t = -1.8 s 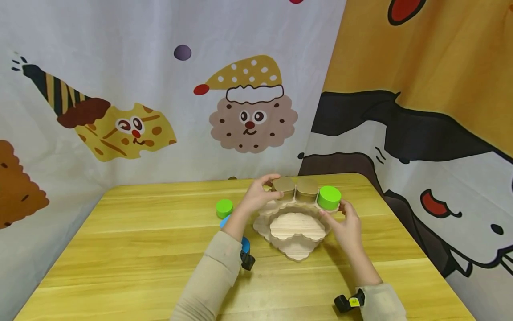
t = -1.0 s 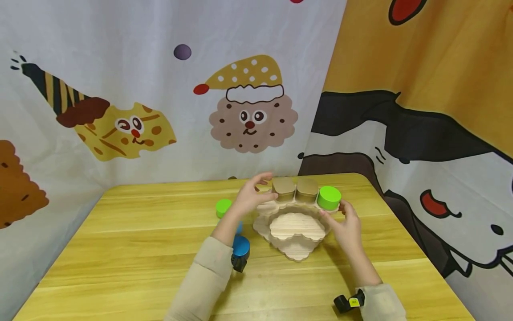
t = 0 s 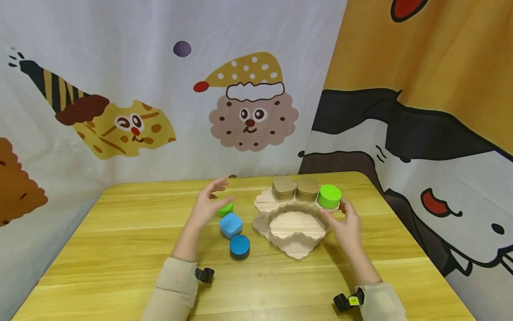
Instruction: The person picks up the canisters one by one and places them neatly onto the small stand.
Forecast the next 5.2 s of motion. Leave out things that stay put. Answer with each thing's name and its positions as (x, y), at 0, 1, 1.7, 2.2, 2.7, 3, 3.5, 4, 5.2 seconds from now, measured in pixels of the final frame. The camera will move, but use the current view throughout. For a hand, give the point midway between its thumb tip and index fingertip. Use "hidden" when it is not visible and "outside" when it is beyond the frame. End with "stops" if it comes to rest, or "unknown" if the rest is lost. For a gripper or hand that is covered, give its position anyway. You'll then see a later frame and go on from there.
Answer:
round green canister: (226, 210) (226, 210) (225, 207) (223, 206) (223, 201) (225, 198) (232, 195) (247, 193) (265, 195)
left hand: (231, 188) (220, 203) (224, 204) (223, 203) (222, 198) (223, 196) (232, 193) (247, 190) (267, 191)

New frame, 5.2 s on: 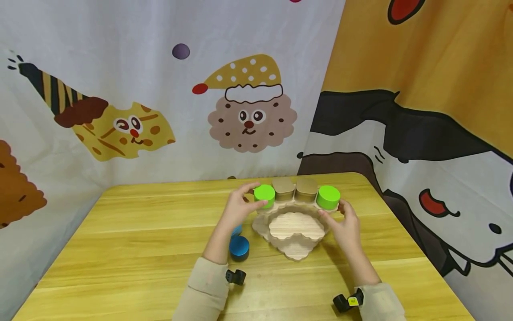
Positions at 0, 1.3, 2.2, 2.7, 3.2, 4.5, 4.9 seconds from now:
light blue square canister: (237, 229) (237, 229) (230, 226) (230, 226) (229, 223) (232, 207) (247, 211)
left hand: (266, 192) (240, 202) (229, 221) (232, 223) (231, 220) (234, 204) (249, 207)

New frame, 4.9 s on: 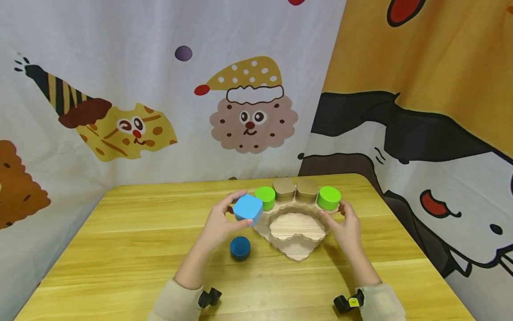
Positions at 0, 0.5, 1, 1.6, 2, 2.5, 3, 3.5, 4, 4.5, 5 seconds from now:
light blue square canister: (248, 210) (275, 217) (294, 219) (304, 221) (307, 222) stops
left hand: (250, 207) (278, 214) (299, 217) (310, 218) (312, 220) (312, 221) (315, 221) (315, 221) (304, 228) (277, 233) (250, 237)

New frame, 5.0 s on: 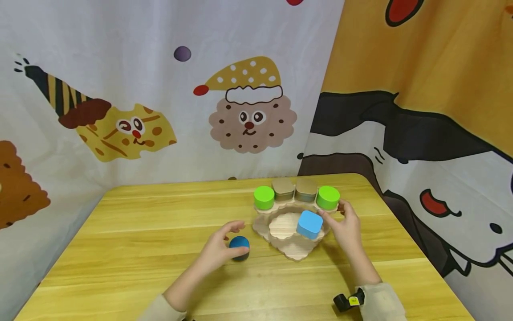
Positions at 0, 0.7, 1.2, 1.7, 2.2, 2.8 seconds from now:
round dark blue canister: (239, 248) (239, 248) (240, 248) (252, 243) (267, 236) (278, 232)
left hand: (249, 237) (241, 247) (242, 247) (254, 241) (269, 234) (281, 229)

